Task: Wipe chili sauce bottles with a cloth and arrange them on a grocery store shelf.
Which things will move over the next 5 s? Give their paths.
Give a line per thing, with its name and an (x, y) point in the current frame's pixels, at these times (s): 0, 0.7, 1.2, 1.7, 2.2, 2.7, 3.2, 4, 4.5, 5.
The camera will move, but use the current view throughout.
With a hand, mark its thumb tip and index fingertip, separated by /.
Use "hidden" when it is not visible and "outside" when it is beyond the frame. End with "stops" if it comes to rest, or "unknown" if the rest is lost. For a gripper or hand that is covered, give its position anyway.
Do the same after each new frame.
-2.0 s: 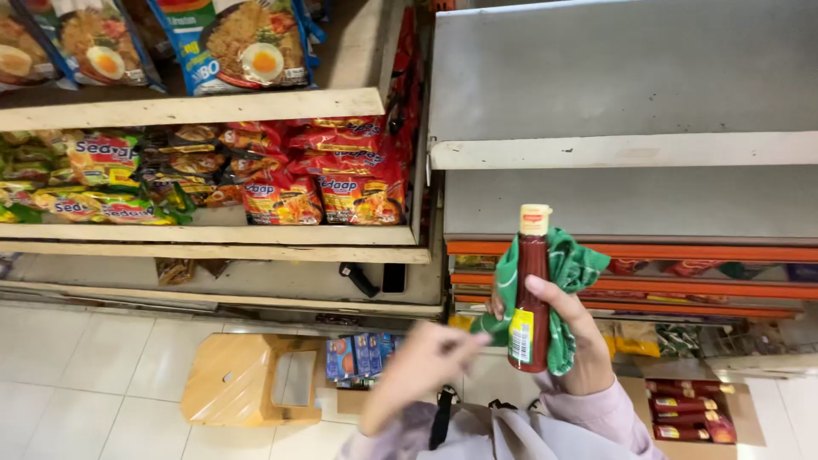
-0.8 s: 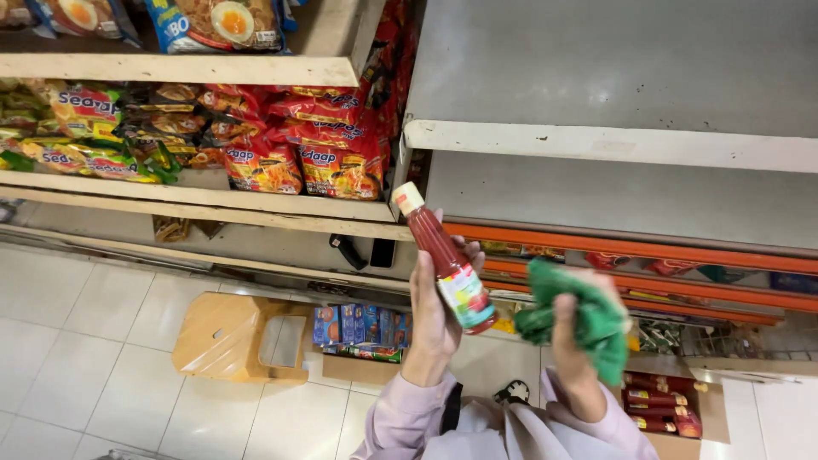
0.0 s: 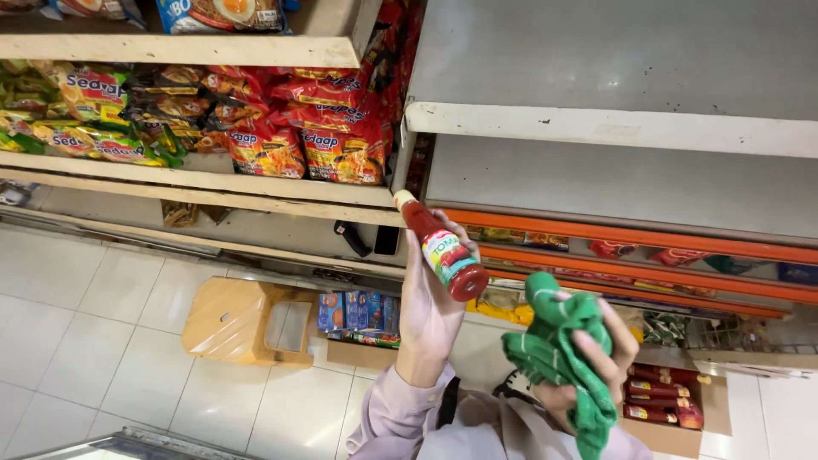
green cloth: (566, 358) (489, 328) (516, 328) (507, 326) (624, 305) (513, 331) (616, 286) (728, 319) (733, 317) outside
red sauce bottle with cream cap: (441, 247) (445, 251) (451, 255) (487, 252) (474, 256) (507, 262) (553, 331) (599, 363) (637, 340) (757, 260)
left hand: (404, 231)/(435, 206) (410, 248)/(440, 222) (427, 255)/(448, 221) (481, 281)/(475, 240) (447, 252)/(477, 222) (490, 277)/(492, 243) (536, 309)/(558, 315) (583, 342)/(606, 380) (625, 321)/(631, 347) (768, 281)/(770, 258)
right hand: (564, 376)/(563, 322) (477, 323)/(481, 303) (508, 316)/(520, 275) (496, 308)/(511, 264) (652, 291)/(627, 235) (492, 318)/(516, 270) (569, 286)/(567, 232) (722, 269)/(690, 277) (697, 271)/(688, 268) (801, 330)/outside

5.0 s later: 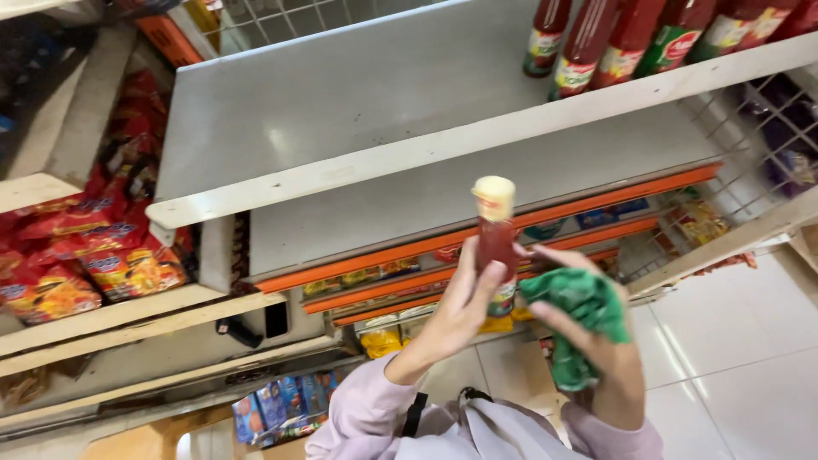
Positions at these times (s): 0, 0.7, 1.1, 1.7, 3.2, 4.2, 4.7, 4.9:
green cloth: (582, 319) (727, 326) (699, 324) (678, 331) (643, 319) (622, 298) (626, 312) (626, 311)
red sauce bottle with cream cap: (496, 249) (767, 267) (740, 275) (728, 284) (675, 264) (589, 11) stops
red sauce bottle with cream cap: (547, 32) (547, 32) outside outside outside stops
red sauce bottle with cream cap: (584, 49) (584, 49) (584, 49) (584, 49) (570, 3) outside stops
left hand: (502, 267)/(509, 241) (551, 28)/outside (560, 51)/(552, 16) (536, 61)/(525, 8) (564, 46)/(559, 8) (586, 49)/outside (583, 34)/(582, 8) (585, 56)/(578, 26)
right hand: (545, 294)/(558, 246) (690, 281)/(730, 254) (678, 277)/(728, 262) (664, 282)/(709, 272) (628, 275)/(650, 269) (607, 255)/(619, 242) (615, 269)/(623, 259) (617, 267)/(624, 259)

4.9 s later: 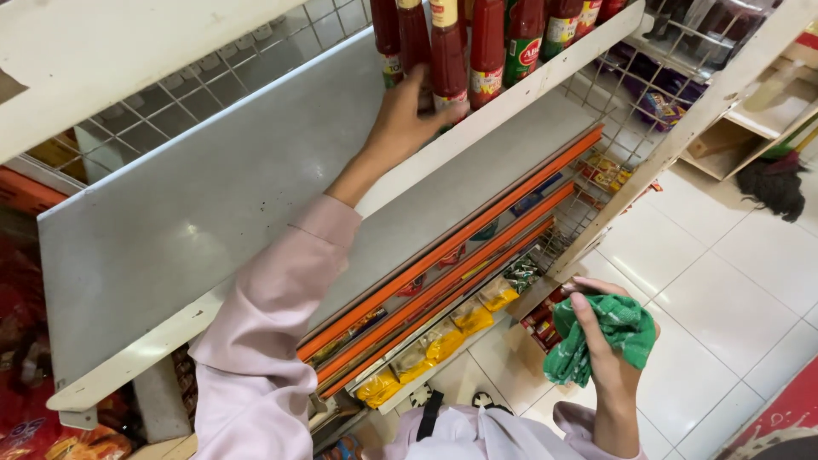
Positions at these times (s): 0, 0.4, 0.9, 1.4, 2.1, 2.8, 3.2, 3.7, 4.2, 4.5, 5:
green cloth: (601, 336) (602, 340) (764, 431) (590, 387) (590, 277) (594, 317) (590, 365) (640, 350) (543, 432) outside outside
red sauce bottle with cream cap: (449, 64) (452, 71) (427, 131) stops
red sauce bottle with cream cap: hidden hidden hidden (585, 300) (599, 261) (590, 299) (576, 334) (644, 328) (547, 455) outside outside
left hand: (464, 99)/(447, 72) (461, 118)/(450, 85) (468, 255)/(460, 210) (530, 336)/(527, 332) (572, 277)/(568, 261) (582, 281)/(576, 280) (568, 342)/(564, 341) (593, 369)/(586, 344) (521, 420)/(513, 362) outside/(346, 425) outside
right hand: (575, 294)/(578, 281) (578, 301)/(581, 287) (795, 404)/(787, 396) (594, 370)/(591, 373) (587, 266)/(599, 267) (598, 303)/(590, 300) (608, 350)/(591, 354) (635, 371)/(655, 321) (533, 413)/(556, 342) outside outside

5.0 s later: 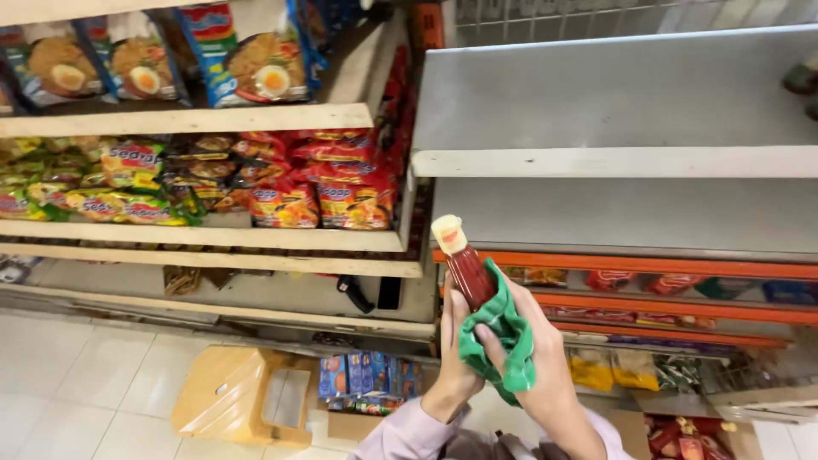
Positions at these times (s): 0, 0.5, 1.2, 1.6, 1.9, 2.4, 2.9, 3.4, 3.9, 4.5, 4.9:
green cloth: (501, 339) (485, 338) (492, 354) (500, 360) (494, 369) (554, 336) (521, 354) (558, 362) (640, 371) (683, 361) (706, 348)
red sauce bottle with cream cap: (470, 279) (419, 269) (434, 283) (427, 285) (431, 288) (444, 284) (493, 291) (562, 306) (615, 345) (631, 366) (645, 353)
left hand: (457, 294)/(464, 263) (414, 272)/(445, 250) (427, 282)/(461, 271) (419, 282)/(455, 270) (421, 281)/(462, 269) (440, 292)/(450, 256) (494, 310)/(503, 276) (549, 323)/(546, 299) (592, 335)/(594, 345) (618, 345)/(628, 402) (642, 375)/(630, 379)
right hand: (483, 319)/(502, 264) (467, 332)/(493, 289) (473, 356)/(485, 324) (471, 359)/(493, 328) (470, 365)/(492, 339) (564, 320)/(569, 278) (512, 328)/(530, 288) (544, 354)/(592, 305) (624, 346)/(614, 285) (700, 335)/(669, 302) (741, 314)/(705, 301)

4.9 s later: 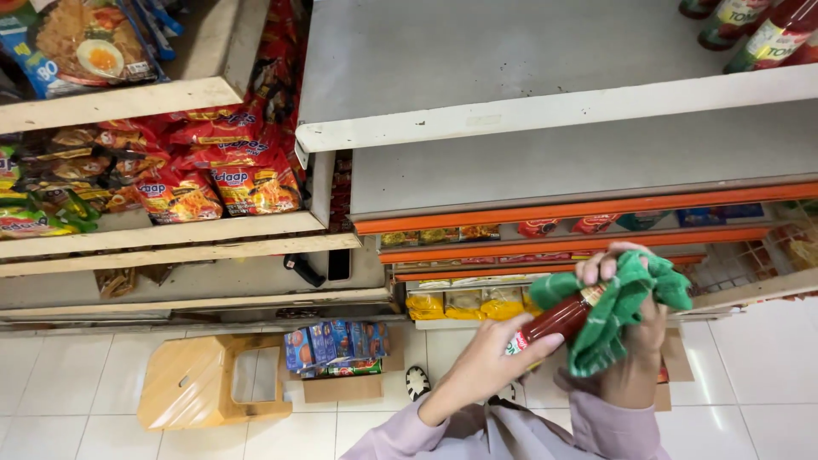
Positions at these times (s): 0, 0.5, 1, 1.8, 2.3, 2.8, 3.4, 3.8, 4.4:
green cloth: (616, 304) (592, 310) (585, 301) (518, 362) (541, 366) (526, 361) (560, 344) (713, 323) (805, 317)
red sauce bottle with cream cap: (556, 323) (536, 330) (536, 309) (447, 266) (499, 292) (509, 292) (553, 271) (651, 165) (622, 2)
left hand: (556, 342)/(550, 343) (546, 334)/(544, 335) (517, 308)/(527, 322) (420, 263)/(457, 245) (481, 304)/(523, 293) (486, 285)/(537, 292) (534, 261)/(580, 268) (702, 189)/(695, 122) (683, 27)/outside
right hand: (646, 267)/(615, 257) (604, 283)/(573, 263) (590, 285)/(577, 245) (528, 378)/(522, 332) (543, 405)/(544, 362) (512, 346)/(541, 342) (544, 333)/(579, 334) (727, 324)/(747, 304) outside

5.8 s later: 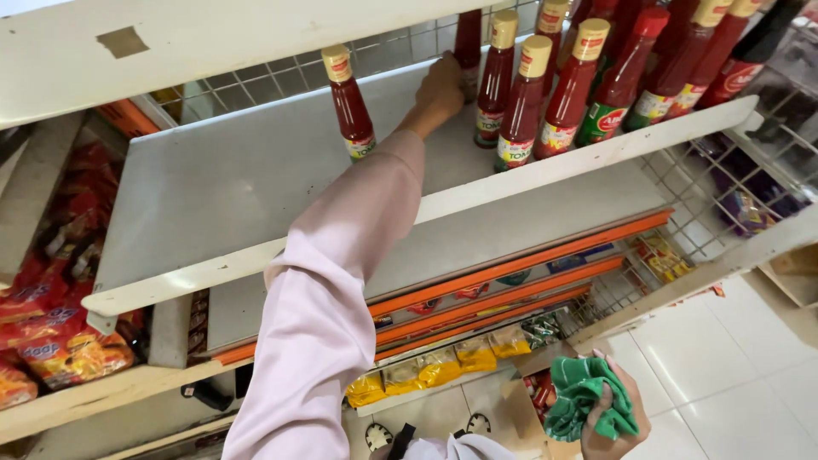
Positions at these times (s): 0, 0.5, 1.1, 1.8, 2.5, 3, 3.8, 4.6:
green cloth: (588, 399) (584, 404) (578, 401) (572, 404) stops
red sauce bottle with cream cap: (521, 109) (521, 109) (521, 109) (521, 109) (490, 96) stops
red sauce bottle with cream cap: (468, 54) (456, 53) (455, 59) (455, 59) (455, 59) (455, 60) (454, 55) (452, 62)
red sauce bottle with cream cap: (495, 83) (495, 83) (481, 79) (475, 76) stops
left hand: (462, 89)/(453, 63) (465, 122)/(455, 86) (486, 119)/(474, 84) (473, 161)/(461, 106) (499, 130)/(476, 103) (465, 112)/(459, 83) (466, 122)/(459, 82) (493, 124)/(474, 101)
right hand: (608, 376)/(610, 358) (602, 381)/(607, 363) (592, 377)/(596, 360) (585, 380)/(589, 363) stops

